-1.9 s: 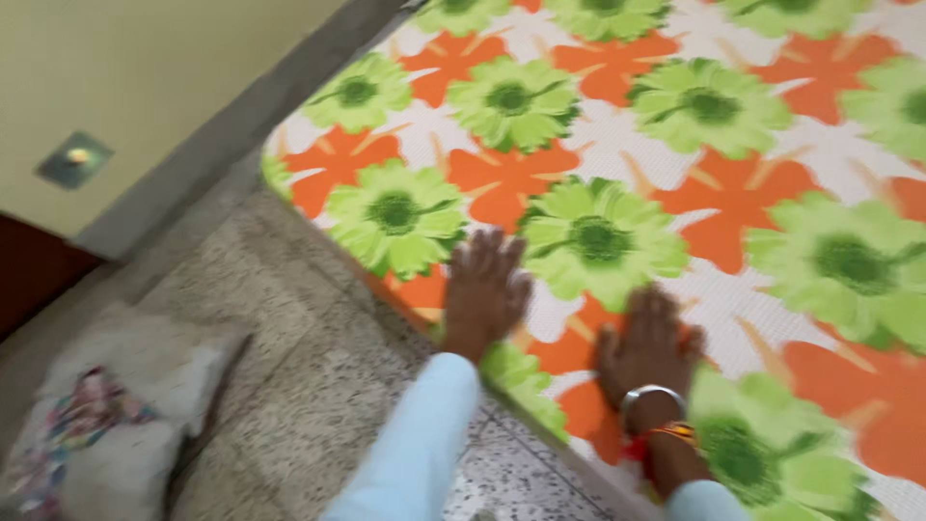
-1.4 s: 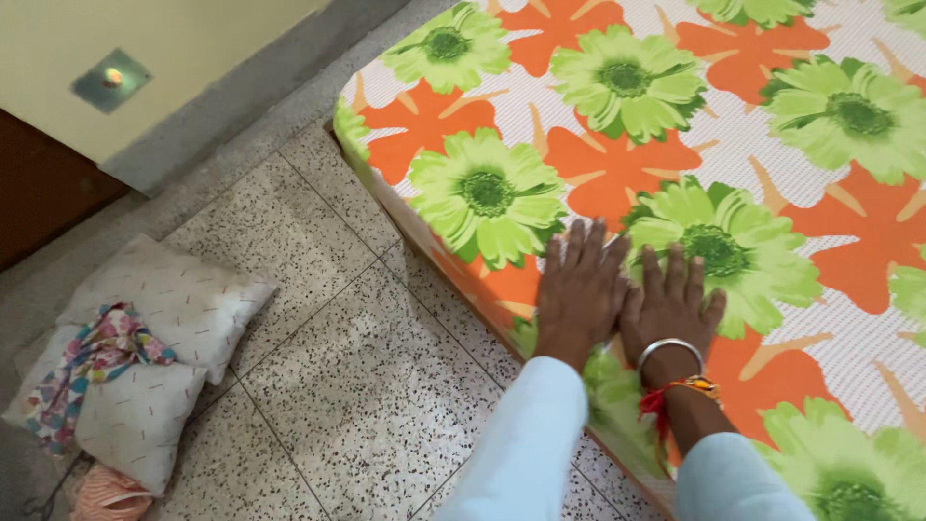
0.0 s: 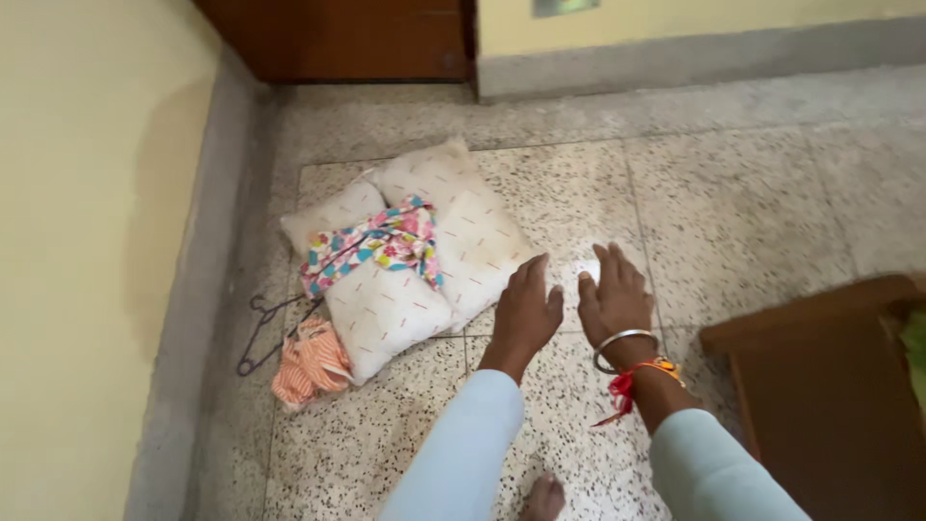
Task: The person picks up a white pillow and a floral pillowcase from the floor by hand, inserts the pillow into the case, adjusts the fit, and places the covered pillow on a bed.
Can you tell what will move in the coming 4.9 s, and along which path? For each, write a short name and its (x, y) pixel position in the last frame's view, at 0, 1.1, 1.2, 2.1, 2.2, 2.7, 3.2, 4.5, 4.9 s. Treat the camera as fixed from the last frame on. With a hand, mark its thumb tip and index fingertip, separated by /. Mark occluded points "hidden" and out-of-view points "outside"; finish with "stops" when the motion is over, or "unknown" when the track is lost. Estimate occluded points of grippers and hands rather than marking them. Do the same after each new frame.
floral pillowcase: (382, 243) (372, 260) (371, 262) (504, 303) (546, 326) (899, 484) outside outside outside
left hand: (559, 289)/(542, 256) (331, 272)/(308, 245) (326, 278)/(305, 258) (478, 330)/(469, 307) (524, 347)/(519, 323) (878, 481)/(877, 454) outside outside outside
right hand: (583, 278)/(599, 247) (416, 260)/(431, 224) (400, 259)/(421, 220) (500, 318)/(518, 294) (538, 330)/(557, 303) (856, 503)/(902, 499) outside outside outside

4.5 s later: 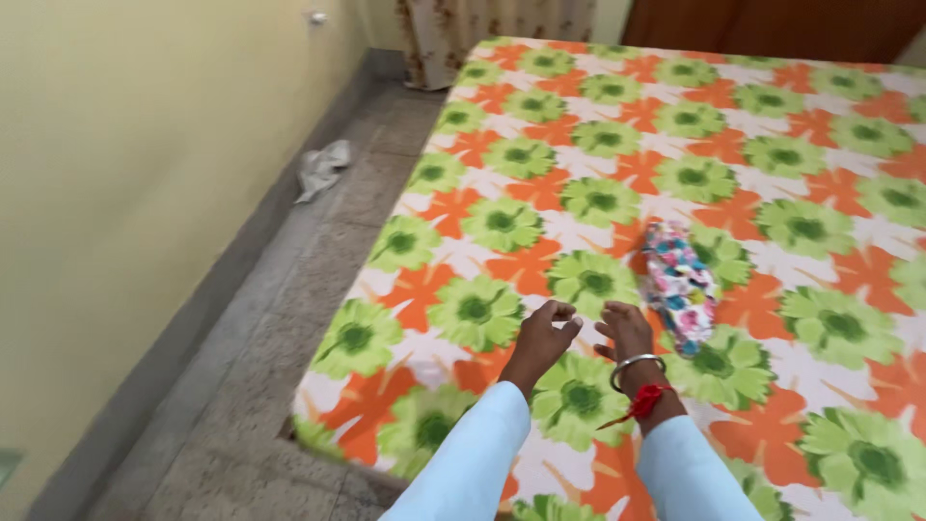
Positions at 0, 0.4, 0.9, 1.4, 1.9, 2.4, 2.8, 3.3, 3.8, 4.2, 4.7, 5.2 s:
white pillow with red dashes: outside outside outside outside outside outside outside outside outside outside (170, 440) (345, 349)
left hand: (579, 320)/(571, 310) (431, 338)/(422, 329) (235, 414)/(236, 412) outside outside outside outside outside outside outside outside (219, 368)/(222, 355)
right hand: (606, 309)/(607, 301) (446, 331)/(447, 322) (269, 400)/(270, 388) (133, 508)/(133, 495) outside outside outside outside outside (93, 494)/(91, 494) (206, 393)/(201, 386) (409, 351)/(397, 341)

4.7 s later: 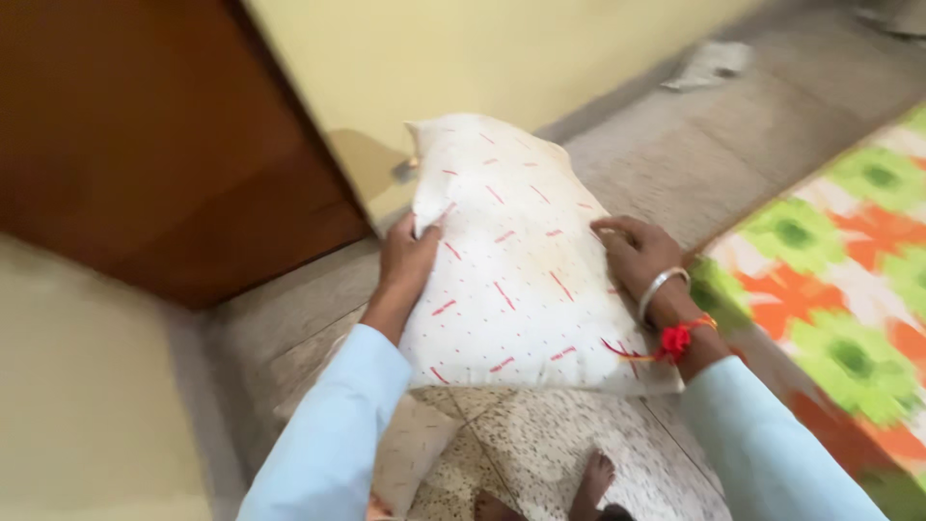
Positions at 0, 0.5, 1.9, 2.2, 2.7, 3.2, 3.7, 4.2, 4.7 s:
white pillow with red dashes: (509, 260) (667, 266) (896, 338) (840, 273) (814, 256) (814, 256) (846, 271) outside outside
left hand: (437, 227)/(433, 216) (658, 217)/(648, 208) outside (903, 210)/(876, 218) (849, 299)/(844, 303) (802, 254)/(795, 243) (770, 190)/(724, 188) (838, 236)/(823, 241) outside
right hand: (608, 236)/(599, 228) (884, 316)/(862, 296) outside outside outside outside outside outside outside

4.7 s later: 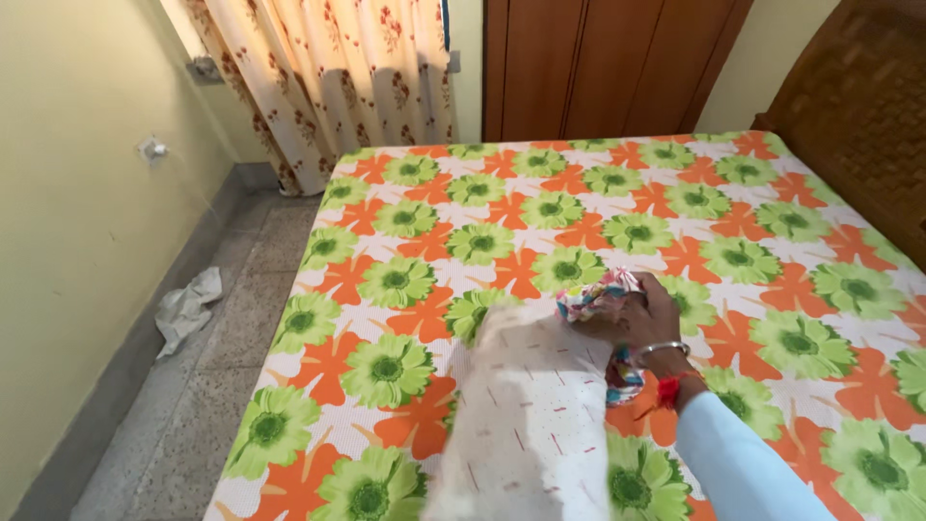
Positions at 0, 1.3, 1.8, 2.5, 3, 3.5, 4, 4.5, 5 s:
floral pillowcase: (611, 316) (589, 352) (646, 256) (614, 258) (514, 422) (466, 413) (430, 451) (369, 484) (445, 380)
white pillow with red dashes: (528, 420) (575, 439) stops
left hand: (510, 452)/(507, 454) (512, 330)/(501, 327) (487, 190)/(490, 199) (453, 157)/(451, 156) (384, 440)/(380, 446) (289, 443)/(288, 451) (407, 457)/(407, 448) (460, 464)/(460, 469) (480, 280)/(486, 287)
right hand: (632, 294)/(628, 278) (666, 434)/(657, 404) (824, 231)/(823, 234) (884, 191)/(870, 186) outside (566, 440)/(566, 416) (551, 420)/(541, 392) outside/(480, 507) (499, 434)/(482, 412)

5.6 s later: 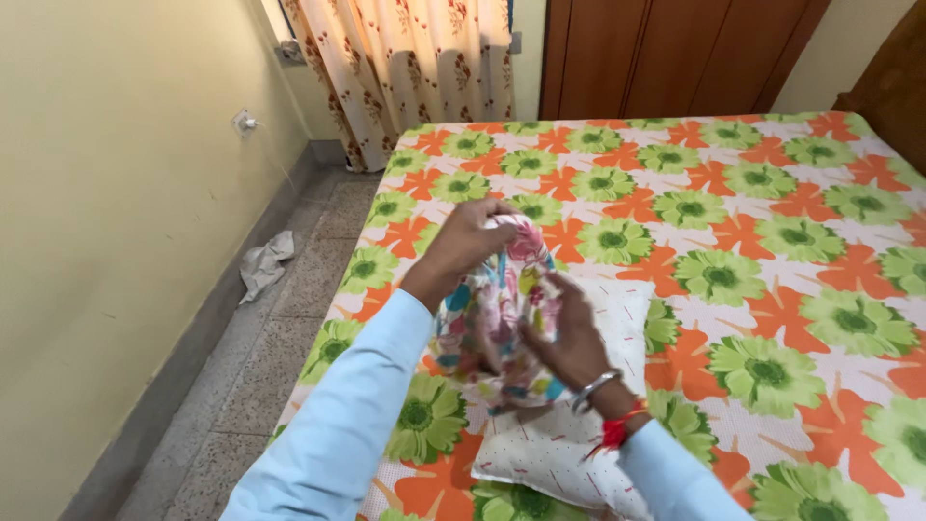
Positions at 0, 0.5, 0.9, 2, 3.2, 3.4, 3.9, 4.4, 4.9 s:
floral pillowcase: (499, 311) (510, 324) (519, 320) (509, 187) (550, 318) (549, 316) (531, 324) (537, 315) (538, 314)
white pillow with red dashes: (572, 405) (572, 405) (572, 405) (572, 405) (551, 421) (635, 449) (668, 449) (647, 428) (663, 429)
left hand: (516, 228)/(523, 220) (458, 282)/(454, 264) (407, 240)/(413, 239) (399, 134)/(411, 143) (465, 312)/(464, 320) (460, 304)/(459, 315) (502, 343)/(486, 345) (513, 299)/(506, 309) (500, 298)/(487, 301)
right hand: (528, 321)/(557, 276) (637, 294)/(627, 296) (626, 297)/(622, 301) (653, 162)/(651, 164) (618, 445)/(629, 453) (714, 480)/(718, 489) (608, 445)/(629, 404) (555, 431)/(568, 376) (580, 417)/(589, 384)

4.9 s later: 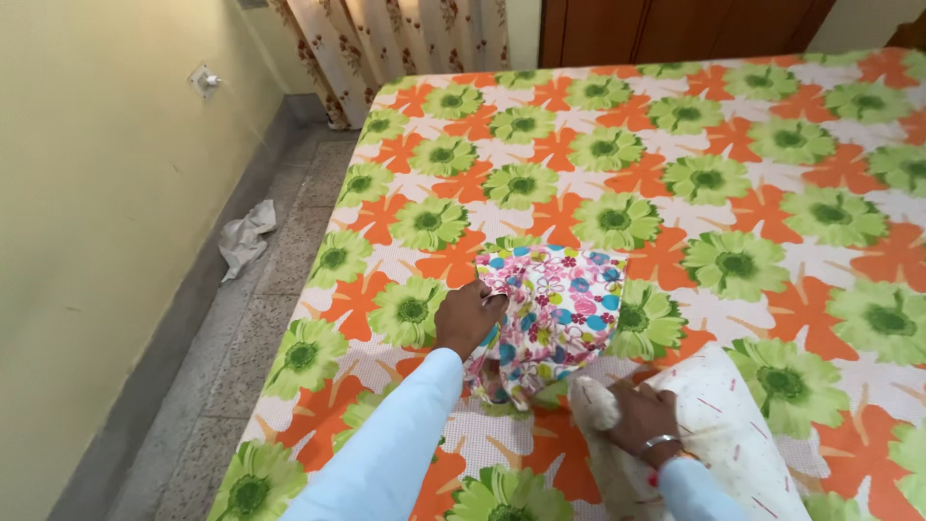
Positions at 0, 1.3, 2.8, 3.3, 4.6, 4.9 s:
floral pillowcase: (547, 316) (617, 307) (598, 322) (622, 331) (639, 353) (649, 354)
white pillow with red dashes: (692, 441) (696, 451) (703, 460) (731, 483) (666, 466) (672, 467)
left hand: (503, 299)/(488, 301) (610, 351)/(607, 333) (608, 370)/(583, 334) (647, 422)/(634, 390) (554, 447)/(543, 424) (565, 421)/(565, 410)
right hand: (595, 424)/(604, 385) (629, 317)/(666, 294) (642, 343)/(634, 311) (732, 291)/(735, 281) (758, 404)/(764, 372) (759, 385)/(758, 372)

